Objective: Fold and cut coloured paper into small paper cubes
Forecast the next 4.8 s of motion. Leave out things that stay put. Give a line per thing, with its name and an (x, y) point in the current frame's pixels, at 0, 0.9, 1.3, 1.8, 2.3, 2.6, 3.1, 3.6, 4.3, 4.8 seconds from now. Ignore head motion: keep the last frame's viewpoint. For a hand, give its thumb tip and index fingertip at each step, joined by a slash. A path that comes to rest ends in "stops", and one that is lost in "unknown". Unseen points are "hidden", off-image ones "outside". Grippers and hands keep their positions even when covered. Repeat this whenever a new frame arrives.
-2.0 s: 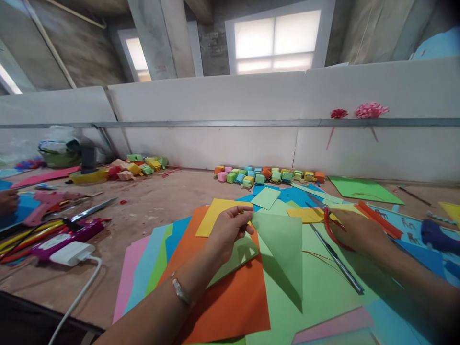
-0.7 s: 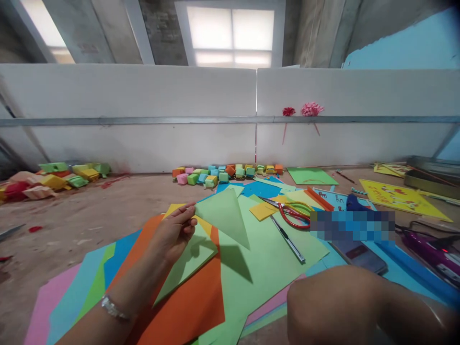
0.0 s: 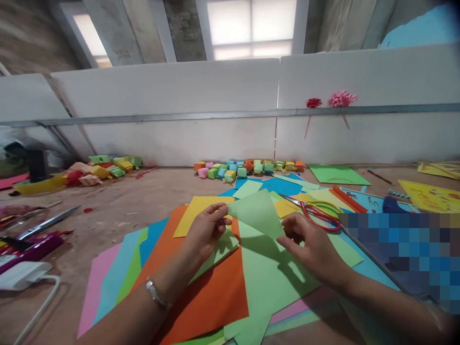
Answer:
light green paper square: (260, 216) (264, 242) (265, 246) (258, 256) (252, 243) (250, 256) (262, 241) (265, 241) (273, 259) (277, 249)
left hand: (228, 207)/(224, 206) (245, 209)/(243, 207) (245, 212)/(246, 203) (251, 223)/(241, 200) (250, 220)/(244, 215) (255, 228)/(250, 225) (258, 259)/(270, 240) (260, 233)/(270, 242) (264, 262)/(277, 258) (259, 253)/(265, 247)
right hand: (280, 233)/(285, 230) (278, 243)/(269, 231) (286, 248)/(272, 243) (286, 255)/(271, 253) (289, 234)/(270, 232) (279, 264)/(259, 263) (278, 242)/(287, 252) (280, 235)/(299, 251) (282, 233)/(284, 243) (286, 222)/(289, 233)

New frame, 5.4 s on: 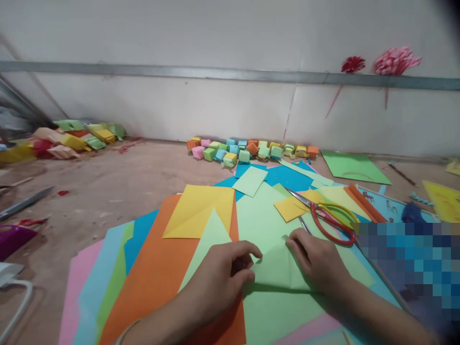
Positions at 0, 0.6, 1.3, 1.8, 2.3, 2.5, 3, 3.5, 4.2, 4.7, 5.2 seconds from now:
light green paper square: (279, 266) (277, 273) (291, 272) (298, 270) (303, 274) (301, 274) (302, 275) (299, 274) stops
silver pen: (305, 227) (305, 227) (305, 227) (308, 214) (335, 225) stops
left hand: (248, 274)/(260, 266) (247, 287)/(256, 301) (270, 274)/(279, 270) (272, 273)/(279, 255) (272, 272)/(277, 260) (274, 270)/(276, 261) (272, 275)/(280, 250) (269, 273)/(279, 250) (269, 273)/(279, 251) (271, 275)/(280, 250) (272, 275)/(281, 252)
right hand: (290, 239)/(293, 247) (285, 242)/(291, 253) (285, 242)/(290, 250) (314, 224)/(310, 236) (337, 277)/(344, 296) (335, 279)/(346, 296) (342, 291)/(324, 278) (315, 310)/(299, 281) (328, 320)/(309, 278) (340, 323)/(315, 286) (365, 326)/(341, 292)

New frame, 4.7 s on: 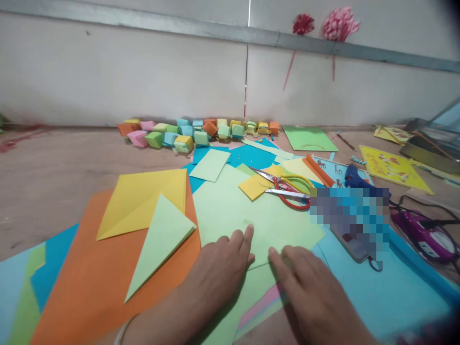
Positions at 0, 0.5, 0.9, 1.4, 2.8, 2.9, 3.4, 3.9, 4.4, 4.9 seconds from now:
light green paper square: (260, 249) (264, 248) (266, 247) (249, 249) (291, 257) (289, 249) (280, 252) (252, 227) (255, 218) (258, 215)
left hand: (240, 254)/(248, 229) (241, 254)/(249, 231) (262, 259)/(246, 240) (227, 270)/(226, 219) (250, 227)/(238, 206) (244, 207)/(255, 222) (258, 248)/(253, 259) (232, 219)/(223, 207) (239, 226)/(229, 190) (255, 250)/(238, 195)
right hand: (297, 278)/(277, 254) (318, 271)/(300, 251) (283, 275)/(266, 258) (289, 274)/(267, 256) (302, 266)/(296, 276) (304, 256)/(300, 269) (290, 261)/(292, 273) (263, 205)/(271, 214) (268, 205)/(273, 215) (267, 203)/(269, 211)

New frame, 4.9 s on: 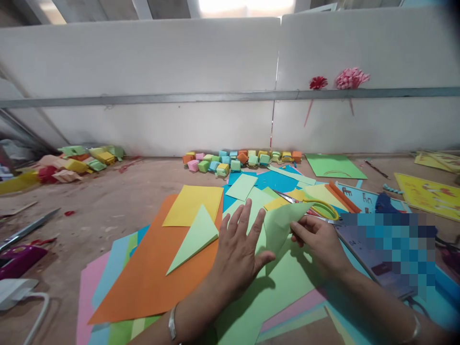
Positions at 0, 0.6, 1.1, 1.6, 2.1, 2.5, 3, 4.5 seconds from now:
light green paper square: (280, 230) (274, 237) (282, 244) (271, 239) (274, 237) (278, 237) (278, 236) (273, 253)
left hand: (277, 259)/(264, 211) (277, 257)/(262, 211) (260, 233)/(267, 216) (249, 217)/(258, 234) (264, 233)/(265, 240) (249, 231)/(258, 221) (248, 229)/(255, 227) (252, 242)/(256, 248)
right hand: (288, 221)/(290, 229) (284, 230)/(287, 236) (295, 244)/(280, 225) unknown

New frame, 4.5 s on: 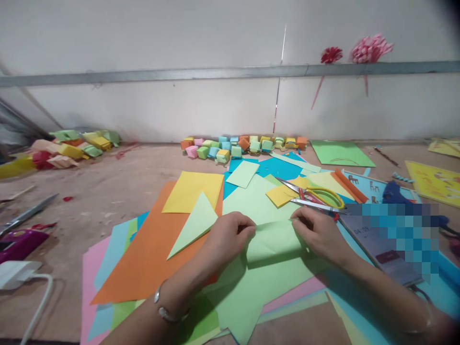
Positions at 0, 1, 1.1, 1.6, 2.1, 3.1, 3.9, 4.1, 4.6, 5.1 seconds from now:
light green paper square: (275, 241) (270, 243) (270, 243) (268, 243) (276, 242) (275, 243) (277, 247) (276, 254) (274, 246) (273, 244)
left hand: (253, 229)/(257, 236) (243, 235)/(249, 242) (241, 235)/(247, 243) (240, 235)/(249, 239) (265, 238)/(262, 239) (260, 246)/(263, 231) (262, 244)/(264, 234) (265, 241)/(268, 234) (261, 233)/(264, 240) (256, 229)/(260, 236)
right hand: (295, 219)/(295, 227) (289, 223)/(291, 231) (289, 222)/(292, 231) (286, 223)/(292, 231) (288, 222)/(287, 223) (287, 227)/(287, 218) (294, 235)/(292, 232) (291, 235)/(291, 239) (289, 225)/(290, 233) (291, 221)/(294, 232)

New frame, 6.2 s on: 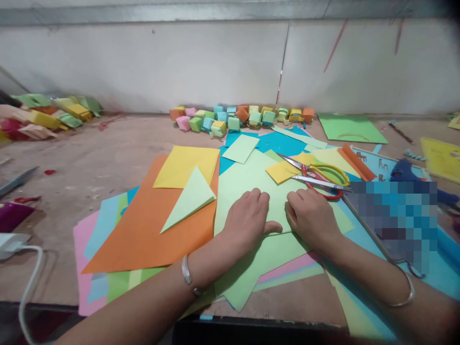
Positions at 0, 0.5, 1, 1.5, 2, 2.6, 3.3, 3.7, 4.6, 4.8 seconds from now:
light green paper square: (276, 218) (274, 223) (279, 219) (273, 220) (275, 219) (270, 219) (277, 247) (254, 236) (271, 234) (276, 234)
left hand: (279, 227)/(263, 210) (270, 240)/(278, 205) (270, 240)/(277, 206) (260, 235)/(262, 190) (260, 259)/(262, 222) (264, 265)/(265, 230) unknown
right hand: (293, 201)/(293, 210) (291, 221)/(283, 215) (332, 253)/(312, 229) (299, 243)/(279, 225) (296, 247)/(276, 224) (291, 218)/(283, 206) (317, 250)/(295, 243) (289, 249)/(269, 244) (309, 237)/(308, 250) (312, 240)/(309, 252)

